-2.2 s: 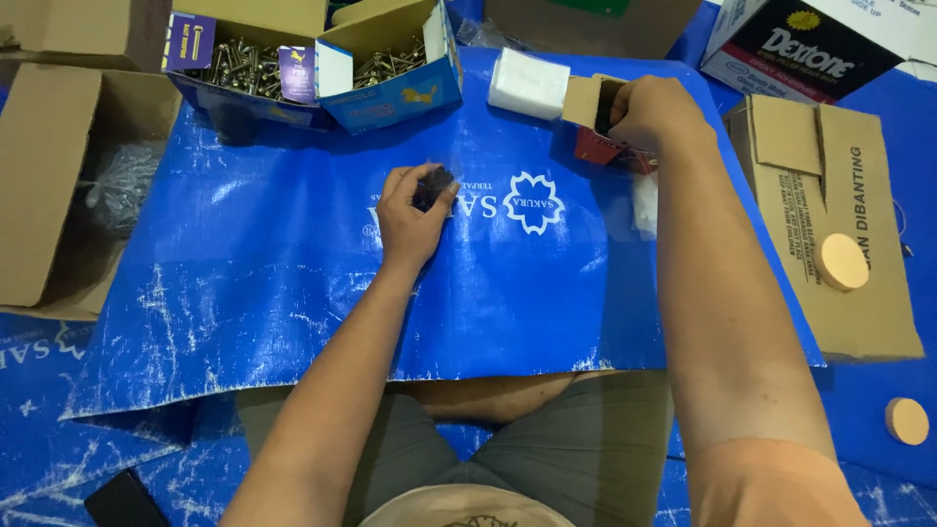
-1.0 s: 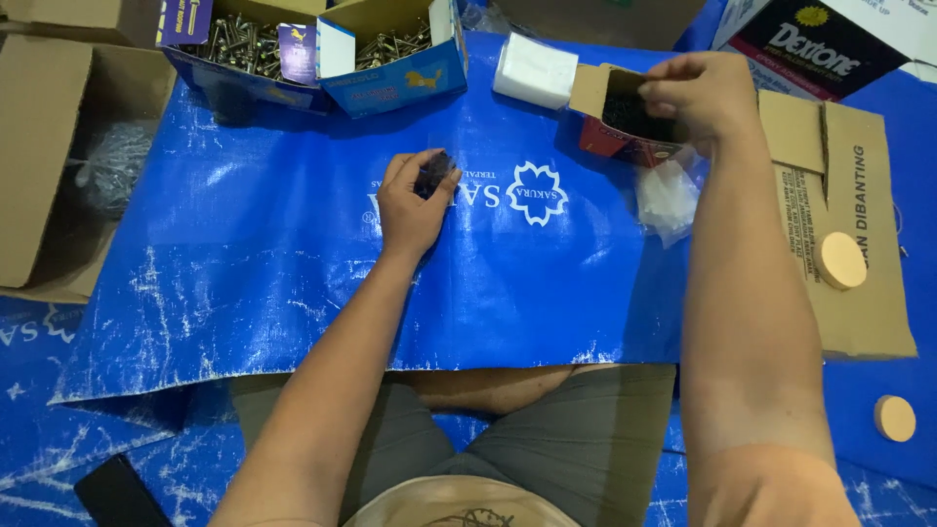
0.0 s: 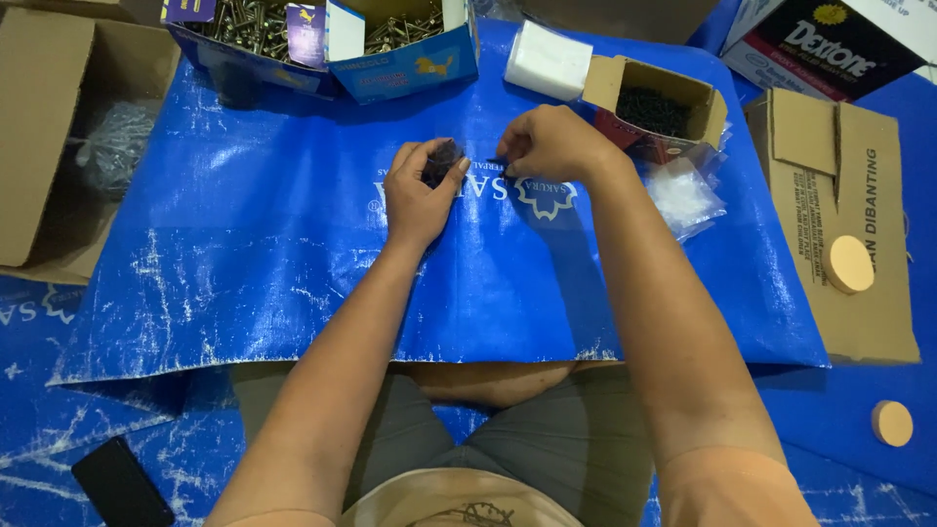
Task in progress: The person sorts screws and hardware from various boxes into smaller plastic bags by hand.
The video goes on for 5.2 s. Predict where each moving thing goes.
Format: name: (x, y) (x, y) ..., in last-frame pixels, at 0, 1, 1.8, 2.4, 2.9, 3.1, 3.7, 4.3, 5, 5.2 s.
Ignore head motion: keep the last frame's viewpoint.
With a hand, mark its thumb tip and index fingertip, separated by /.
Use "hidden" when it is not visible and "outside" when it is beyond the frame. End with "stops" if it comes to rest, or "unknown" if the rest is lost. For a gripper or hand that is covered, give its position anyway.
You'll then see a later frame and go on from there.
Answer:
small bunch of black screws: (499, 164) hidden (508, 181) (508, 181) (511, 187) stops
right hand: (516, 176)/(507, 157) (530, 157)/(501, 153) (555, 207)/(550, 194) (548, 165)/(546, 149) (535, 199)/(528, 181) (538, 191)/(532, 172) (640, 108)/(658, 93) (636, 121)/(637, 100) (650, 121)/(659, 100) (643, 127)/(644, 102)

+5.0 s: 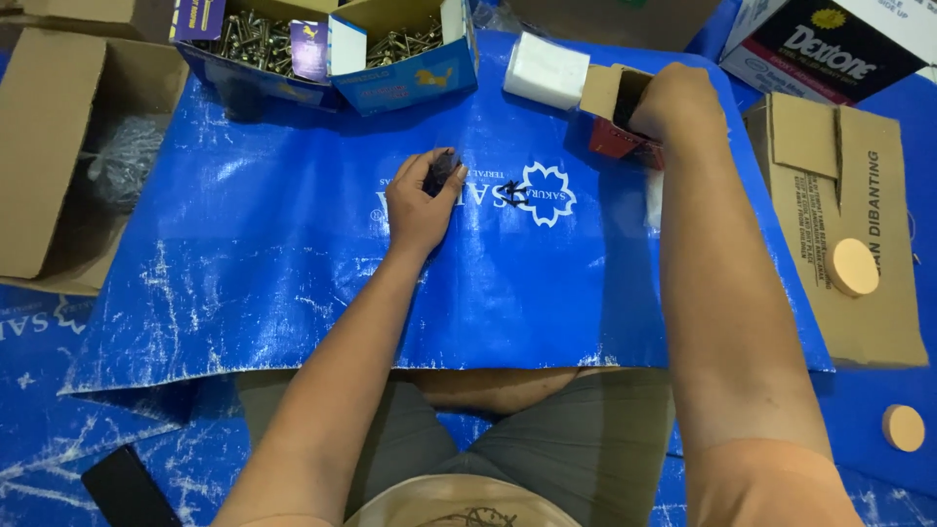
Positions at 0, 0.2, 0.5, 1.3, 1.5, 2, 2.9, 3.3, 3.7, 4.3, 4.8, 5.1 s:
pinch of black screws: hidden hidden hidden hidden hidden hidden hidden hidden hidden (613, 85) (487, 181) (492, 184)
right hand: (645, 126)/(654, 106) (639, 132)/(640, 107) (642, 135)/(628, 110) (641, 132)/(636, 109) (641, 132)/(634, 115) (642, 134)/(636, 107) (636, 136)/(629, 116) (641, 133)/(631, 114) (645, 139)/(636, 121) (621, 98)/(622, 74) (500, 181)/(491, 172) (526, 172)/(513, 155)

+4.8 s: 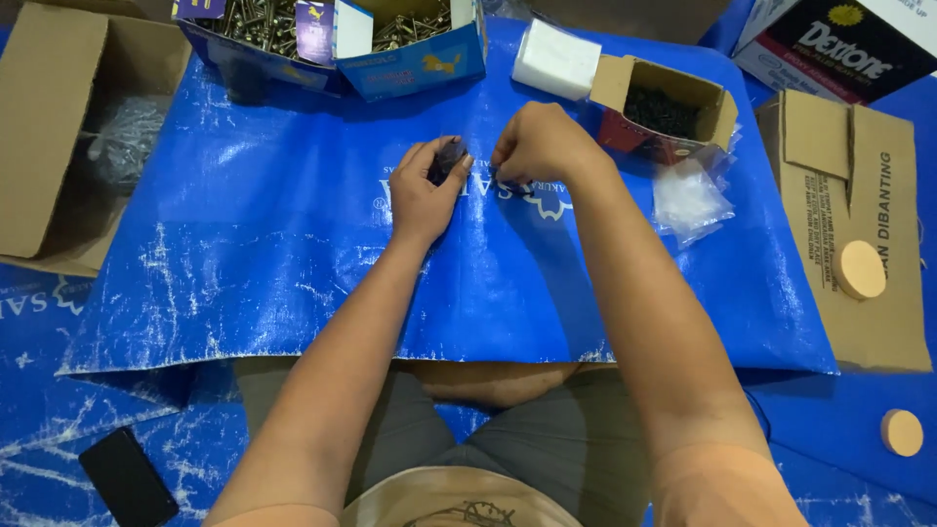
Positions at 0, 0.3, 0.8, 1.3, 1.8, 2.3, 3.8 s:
left hand: (468, 158)/(457, 141) (469, 157)/(457, 139) (477, 167)/(451, 134) (481, 173)/(454, 128) stops
right hand: (507, 173)/(498, 164) (534, 164)/(522, 147) (530, 196)/(525, 184) (533, 194)/(530, 185) (530, 186)/(528, 177) (529, 185)/(533, 178) (482, 130)/(480, 125)

